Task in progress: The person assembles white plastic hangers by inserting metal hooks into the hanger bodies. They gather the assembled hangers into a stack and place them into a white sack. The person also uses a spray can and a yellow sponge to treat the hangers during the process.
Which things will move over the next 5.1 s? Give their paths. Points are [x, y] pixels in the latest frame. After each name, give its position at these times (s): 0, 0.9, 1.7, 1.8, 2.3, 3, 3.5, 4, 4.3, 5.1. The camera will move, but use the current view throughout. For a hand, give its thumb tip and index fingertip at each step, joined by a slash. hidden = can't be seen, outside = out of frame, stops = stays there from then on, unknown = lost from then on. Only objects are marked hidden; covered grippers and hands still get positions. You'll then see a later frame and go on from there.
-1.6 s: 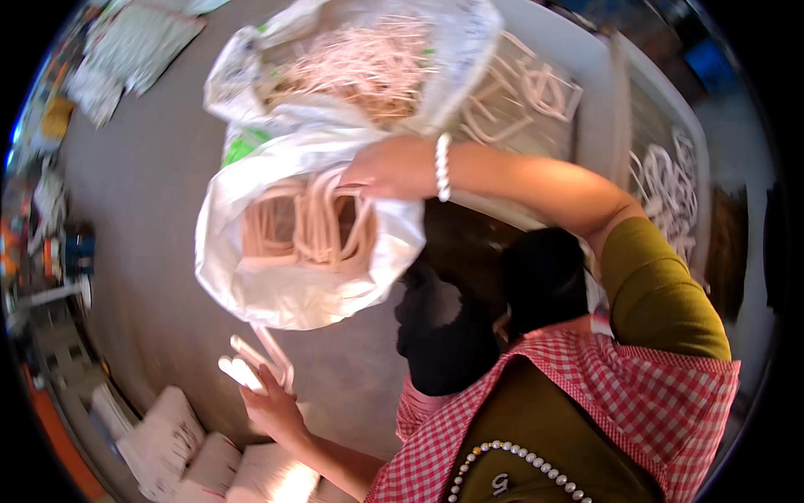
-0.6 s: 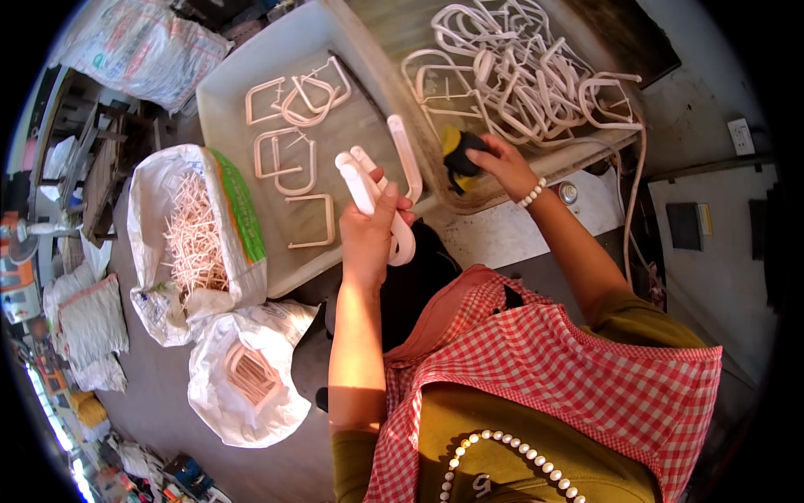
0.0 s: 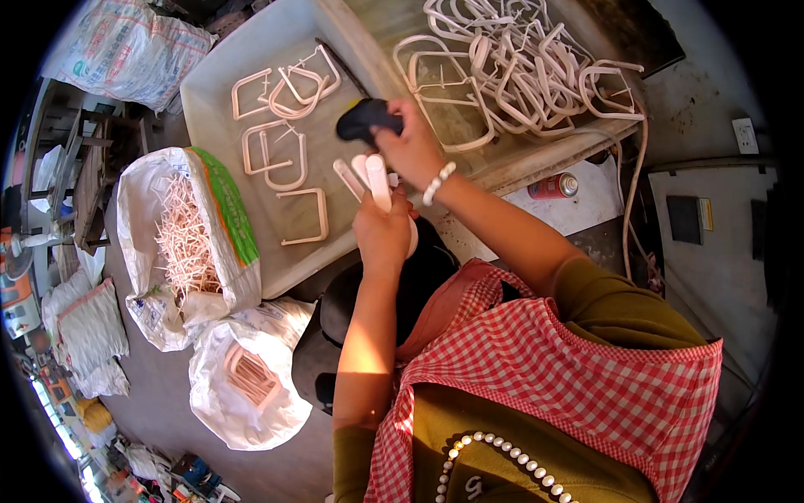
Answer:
bunch of pale pink plastic hangers: [377, 192] [404, 192] [389, 202] [390, 198] [385, 201] [371, 194] [345, 195] [229, 403] [244, 398] [285, 364]
yellow and black sponge cloth: [368, 122] [403, 130] [388, 147] [387, 135] [382, 146] [440, 149] [464, 182] [470, 184] stops
left hand: [399, 190]/[394, 195] [417, 189]/[416, 179] [405, 194]/[402, 195] [410, 195]/[407, 194] [402, 194]/[399, 186] [390, 193]/[381, 186] [340, 191]/[340, 200] [220, 420]/[225, 419] [256, 390]/[251, 398] [280, 332]/[280, 322]
right hand: [378, 132]/[387, 112] [406, 126]/[395, 126] [386, 145]/[384, 134] [387, 133]/[385, 130] [376, 164]/[381, 145] [450, 156]/[456, 141] [471, 187]/[476, 158] [428, 184]/[428, 168] [396, 211]/[393, 196] [356, 225]/[352, 217]

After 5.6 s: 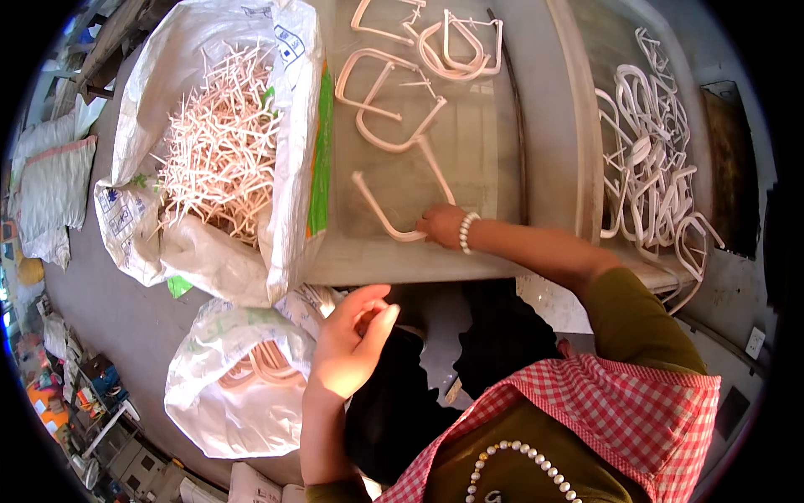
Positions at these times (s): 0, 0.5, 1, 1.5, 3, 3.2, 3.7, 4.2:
stack of pale pink plastic hangers: hidden hidden hidden [435, 220] [414, 209] [408, 209] [427, 217] [422, 220]
pale pink U-shaped plastic hanger: [404, 201] [408, 207] [412, 216] [434, 241] [425, 218] [419, 224] hidden hidden
pair of pale pink plastic hangers: [387, 99] [391, 95] [420, 174] [430, 181] [413, 182] [407, 181] hidden hidden
thin pink plastic sprue: hidden hidden hidden hidden [416, 150] [402, 141] [408, 121] [463, 95]
left hand: [387, 311]/[385, 291] [387, 267]/[386, 250] [394, 205]/[387, 212] [425, 216]/[422, 206] [352, 189]/[408, 187] [344, 204]/[398, 197] [425, 240]/[437, 219] [450, 295]/[454, 276]
right hand: [428, 238]/[426, 230] [365, 135]/[368, 121] [450, 258]/[434, 240] [401, 114]/[376, 99] [488, 227]/[478, 210] [486, 242]/[473, 228] [448, 144]/[438, 122] [463, 101]/[464, 108]

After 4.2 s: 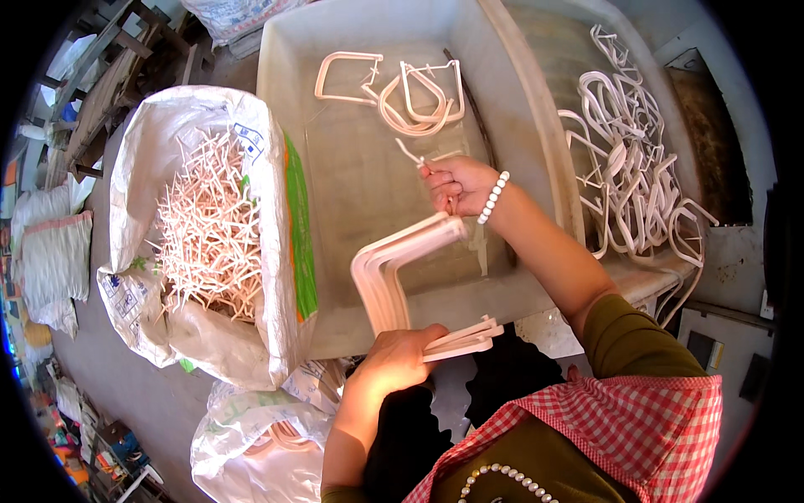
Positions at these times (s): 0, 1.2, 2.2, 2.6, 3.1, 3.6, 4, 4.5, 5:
stack of pale pink plastic hangers: [402, 289] [368, 283] [400, 293] [367, 308] [408, 329] [334, 298] [386, 282] [397, 294] [390, 306]
pale pink U-shaped plastic hanger: [413, 103] [449, 158] [437, 291] [397, 303] [455, 320] hidden hidden hidden hidden
pale pink U-shaped plastic hanger: [413, 113] [413, 113] [413, 113] [353, 214] [436, 206] [433, 97] [422, 280] [425, 295] hidden
thin pink plastic sprue: hidden hidden hidden hidden hidden [398, 51] [362, 207] [401, 164] hidden
left hand: [440, 355]/[441, 336] [367, 281]/[374, 279] [406, 314]/[423, 297] [354, 365]/[361, 328] [397, 407]/[397, 363] [340, 328]/[338, 302] [380, 312]/[391, 274] [439, 341]/[431, 311] [426, 366]/[423, 348]
right hand: [422, 164]/[424, 172] [482, 171]/[473, 158] [496, 252]/[510, 268] [421, 241]/[405, 225] [367, 187]/[340, 176] [444, 104]/[445, 108] [412, 226]/[420, 232] [389, 203]/[388, 212] [345, 61]/[326, 85]

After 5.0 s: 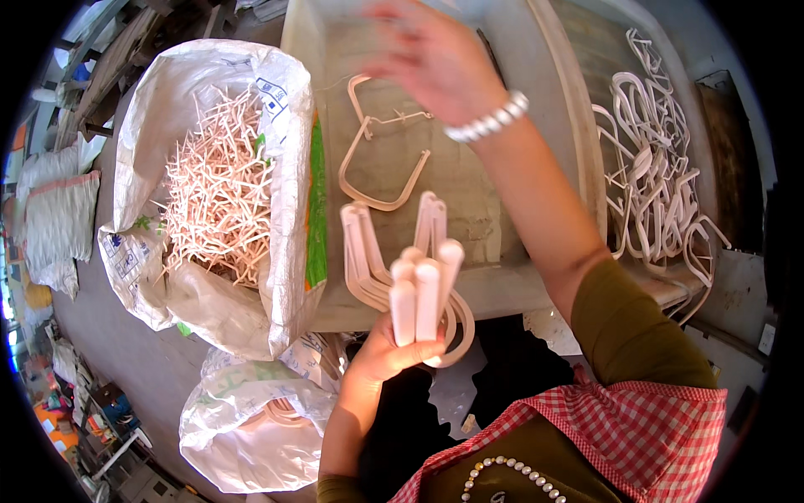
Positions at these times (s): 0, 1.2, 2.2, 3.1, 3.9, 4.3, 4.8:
stack of pale pink plastic hangers: [408, 283] [381, 254] [420, 308] [375, 255] [418, 261] [426, 266] [425, 295]
pale pink U-shaped plastic hanger: [382, 172] [461, 204] [457, 316] hidden hidden hidden hidden
pale pink U-shaped plastic hanger: [373, 97] [373, 97] [485, 173] [502, 121] [481, 264] [460, 284] hidden
thin pink plastic sprue: hidden hidden hidden [414, 168] [423, 141] [412, 163] [448, 110]
left hand: [441, 352]/[438, 332] [387, 271]/[391, 237] [379, 392]/[409, 318] [379, 277]/[380, 250] [397, 318]/[412, 251] [396, 314]/[437, 249] [468, 364]/[485, 323]
right hand: [393, 13]/[369, 36] [527, 168]/[507, 157] [404, 183]/[376, 159] [483, 172]/[478, 161] [449, 148]/[451, 181] [425, 187]/[431, 204] [435, 153]/[434, 172]

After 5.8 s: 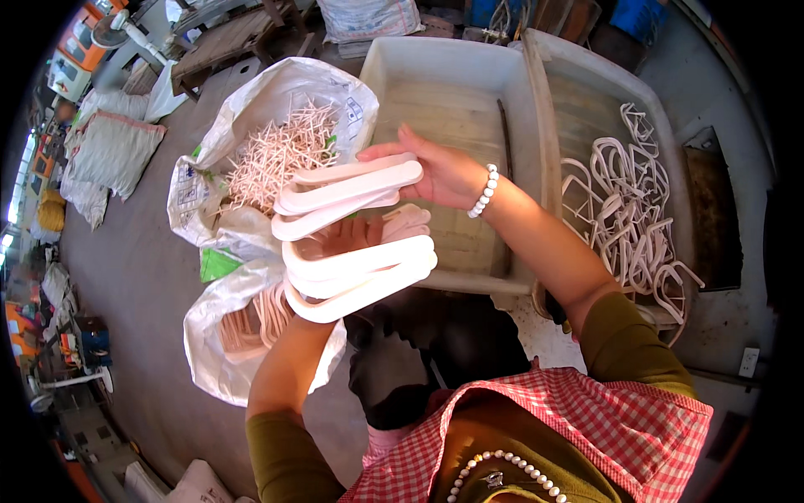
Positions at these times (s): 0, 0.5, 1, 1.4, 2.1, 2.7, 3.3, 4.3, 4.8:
red spray can: [601, 341] [601, 341] [601, 341] [601, 341] [593, 334] [634, 374] [634, 384] [626, 352] [623, 355]
stack of pale pink plastic hangers: [356, 239] [295, 331] [332, 286] [463, 246] [526, 273] hidden hidden hidden hidden
left hand: [385, 243]/[374, 217] [321, 294]/[307, 269] [345, 288]/[343, 263] [463, 261]/[478, 239] [516, 293]/[532, 281] unknown
right hand: [403, 122]/[358, 159] [331, 213]/[284, 255] [542, 245]/[531, 237] [609, 324]/[610, 320] [594, 328]/[610, 328] [673, 340]/[660, 306] [660, 336]/[657, 297] [639, 300]/[619, 269] [634, 303]/[616, 272]

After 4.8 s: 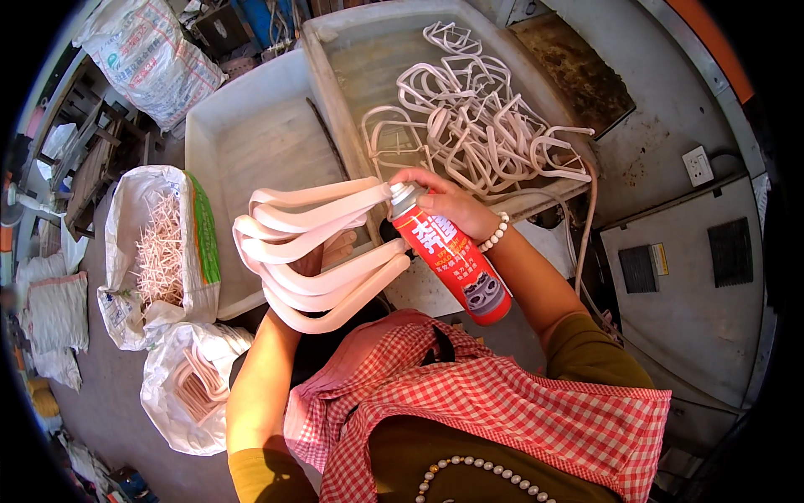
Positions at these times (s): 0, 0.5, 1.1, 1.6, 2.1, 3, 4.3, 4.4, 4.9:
yellow and black sponge cloth: [391, 231] [391, 231] [391, 231] [391, 231] [391, 231] [391, 231] [385, 255] [392, 245] [431, 210]
red spray can: [450, 254] [470, 284] [468, 298] [473, 294] [474, 296] [500, 255] [507, 245] stops
right hand: [420, 197]/[395, 181] [459, 226]/[410, 216] [445, 241]/[408, 238] [447, 233]/[411, 229] [444, 241]/[409, 238] [498, 252]/[518, 240] [386, 255]/[386, 239] [389, 247]/[388, 229] [429, 208]/[431, 195]

